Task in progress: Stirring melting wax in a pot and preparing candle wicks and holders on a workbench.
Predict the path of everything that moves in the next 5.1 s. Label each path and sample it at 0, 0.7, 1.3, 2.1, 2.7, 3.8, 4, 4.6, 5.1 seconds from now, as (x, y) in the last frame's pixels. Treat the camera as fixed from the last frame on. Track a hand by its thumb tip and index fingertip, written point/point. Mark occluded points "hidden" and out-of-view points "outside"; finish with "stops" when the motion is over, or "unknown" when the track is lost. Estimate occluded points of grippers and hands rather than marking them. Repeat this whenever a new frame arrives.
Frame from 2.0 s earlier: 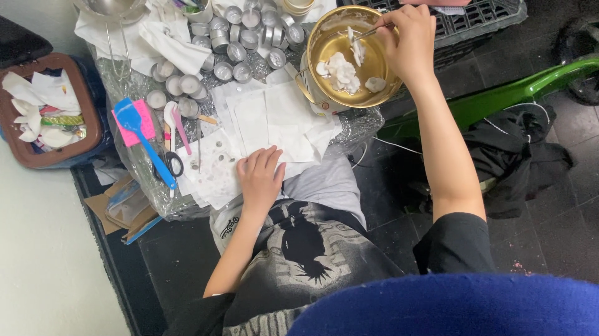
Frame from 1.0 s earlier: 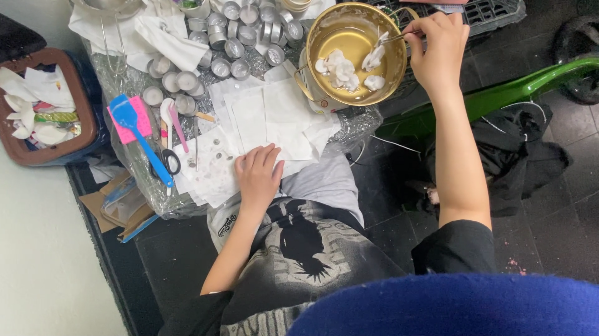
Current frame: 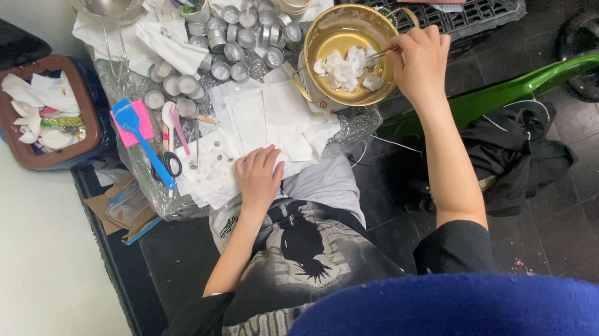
blue silicone spatula: (142, 141) (142, 141) (142, 141) (142, 141) (140, 131) (444, 69) (430, 78) (432, 74) (415, 64)
metal tweezers: (381, 54) (372, 60) (313, 102) (241, 152) (206, 152) stops
left hand: (281, 164)/(278, 151) (282, 164)/(277, 151) (281, 164)/(276, 149) (246, 157)/(244, 156) (167, 148)/(148, 150) (290, 161)/(277, 140) stops
right hand: (392, 55)/(392, 52) (380, 60)/(382, 57) (368, 118)/(369, 114) (274, 156)/(272, 152) (285, 145)/(281, 146) (457, 106)/(467, 93) (457, 88)/(459, 80) (452, 73)/(447, 72) (434, 64)/(429, 63)

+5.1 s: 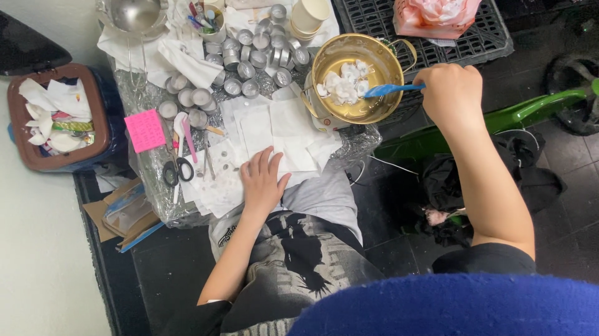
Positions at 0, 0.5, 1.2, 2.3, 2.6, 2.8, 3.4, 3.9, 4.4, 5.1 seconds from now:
blue silicone spatula: (408, 88) (415, 84) (408, 82) (410, 102) (408, 84) (415, 93) (410, 97) (389, 84) (375, 100) (393, 89)
right hand: (425, 89)/(421, 88) (430, 84)/(425, 79) (421, 84)/(417, 79) (430, 103)/(424, 95) (426, 88)/(423, 81) (431, 97)/(426, 88) (427, 100)/(421, 90) (411, 91)/(409, 85) (398, 105)/(394, 98) (414, 98)/(409, 91)

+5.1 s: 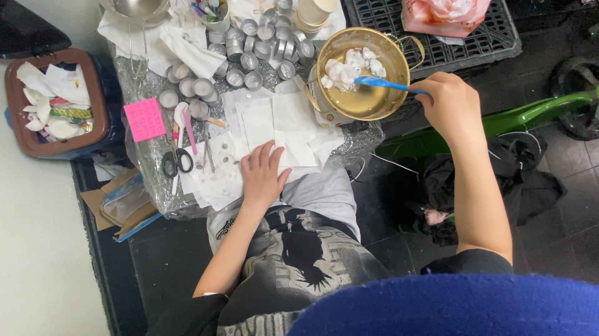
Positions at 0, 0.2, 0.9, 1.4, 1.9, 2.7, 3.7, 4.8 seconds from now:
blue silicone spatula: (397, 87) (396, 98) (391, 87) (373, 88) (382, 90) (419, 61) (381, 50) (411, 50)
gold two-handled pot: (363, 74) (363, 74) (363, 74) (363, 74) (363, 74) (370, 87) (370, 92) (364, 87)
clump of white wax pieces: (351, 69) (351, 69) (350, 68) (354, 66) (354, 67) (358, 81) (359, 92) (354, 89)
right hand: (418, 97)/(413, 89) (415, 106)/(408, 98) (409, 94)/(401, 87) (390, 95)/(385, 89) (402, 97)/(396, 89) (427, 59)/(438, 59) (389, 45)/(408, 40) (411, 53)/(407, 47)

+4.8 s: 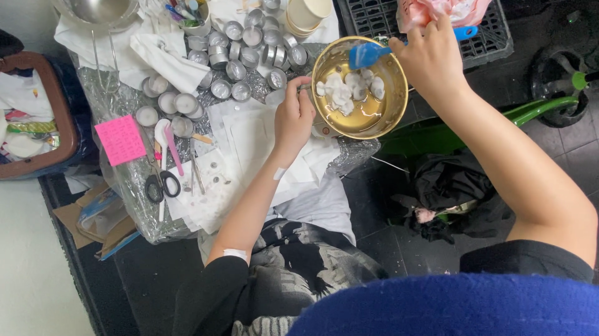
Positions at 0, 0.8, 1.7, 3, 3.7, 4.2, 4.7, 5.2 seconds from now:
blue silicone spatula: (408, 45) (421, 60) (427, 80) (381, 115) (358, 112) (355, 112) (358, 86) (402, 72)
clump of white wax pieces: (348, 89) (348, 85) (347, 86) (345, 85) (349, 88) (350, 87) (350, 73) (371, 91)
left hand: (306, 92)/(308, 81) (300, 91)/(310, 89) (300, 90)/(308, 95) (298, 89)/(306, 93) (300, 89)/(307, 95) (303, 89)/(308, 96) stops
right hand: (408, 48)/(403, 41) (421, 63)/(423, 64) (423, 83)/(425, 84) (396, 110)/(389, 111) (364, 111)/(358, 111) (354, 107)/(351, 111) (359, 83)/(358, 85) (389, 72)/(393, 67)

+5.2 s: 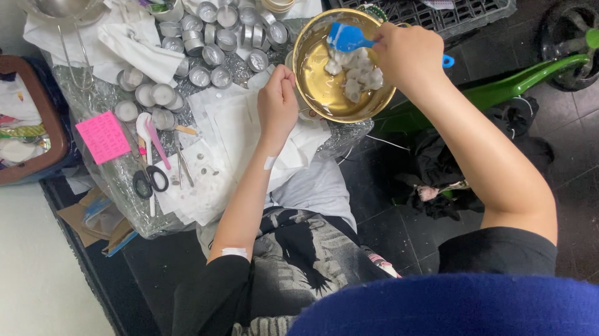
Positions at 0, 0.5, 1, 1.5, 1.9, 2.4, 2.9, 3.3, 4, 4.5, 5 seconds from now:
blue silicone spatula: (386, 47) (367, 40) (378, 89) (388, 93) (386, 96) (408, 106) (393, 101) (394, 99) (375, 92) (370, 92) (366, 84)
gold two-handled pot: (346, 65) (343, 67) (343, 65) (335, 55) stops
clump of white wax pieces: (356, 70) (352, 70) (347, 58) (337, 55) (332, 55) (334, 57) (333, 52) (341, 51) (335, 48) stops
left hand: (284, 78)/(292, 83) (284, 77)/(292, 82) (287, 76)/(282, 70) (295, 93)/(294, 87) (292, 92)/(294, 89) (294, 95)/(295, 91) (293, 110)/(284, 84) (272, 124)/(269, 109) (274, 127)/(277, 122) (277, 129)/(279, 124) (282, 130)/(284, 125)
right hand: (372, 48)/(376, 43) (359, 43)/(365, 38) (376, 95)/(368, 85) (400, 98)/(403, 87) (409, 114)/(406, 102) (445, 110)/(440, 107) (419, 128)/(420, 121) (427, 129)/(420, 123) (412, 123)/(393, 125) (397, 122)/(381, 131) (384, 121)/(366, 128)

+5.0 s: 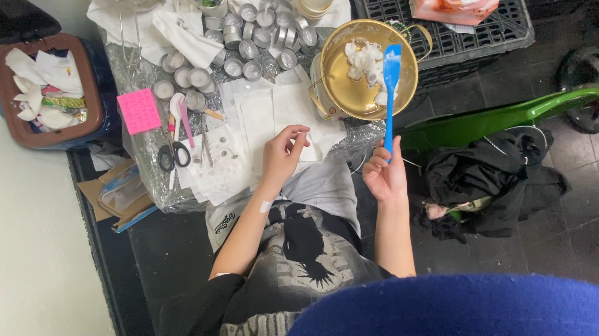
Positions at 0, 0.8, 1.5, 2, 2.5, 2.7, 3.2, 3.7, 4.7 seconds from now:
blue silicone spatula: (389, 101) (317, 107) (148, 132) (157, 131) (151, 126) stops
metal tweezers: (208, 150) (208, 150) (205, 157) (228, 149) (413, 87) (392, 70) (391, 66) (388, 65) (386, 46)
left hand: (305, 135)/(307, 130) (311, 138)/(310, 130) (157, 144)/(152, 146) (168, 144)/(158, 145) (306, 169)/(299, 150) (312, 175)/(307, 153) (310, 174)/(306, 152) (309, 173)/(305, 150) (309, 171)/(310, 144)
right hand: (402, 139)/(385, 143) (324, 140)/(301, 144) (215, 157)/(198, 154) (232, 156)/(225, 151) (408, 91)/(412, 85) (397, 75)/(395, 68) (390, 71)/(387, 63) (396, 67)/(395, 61) (397, 46)/(395, 46)

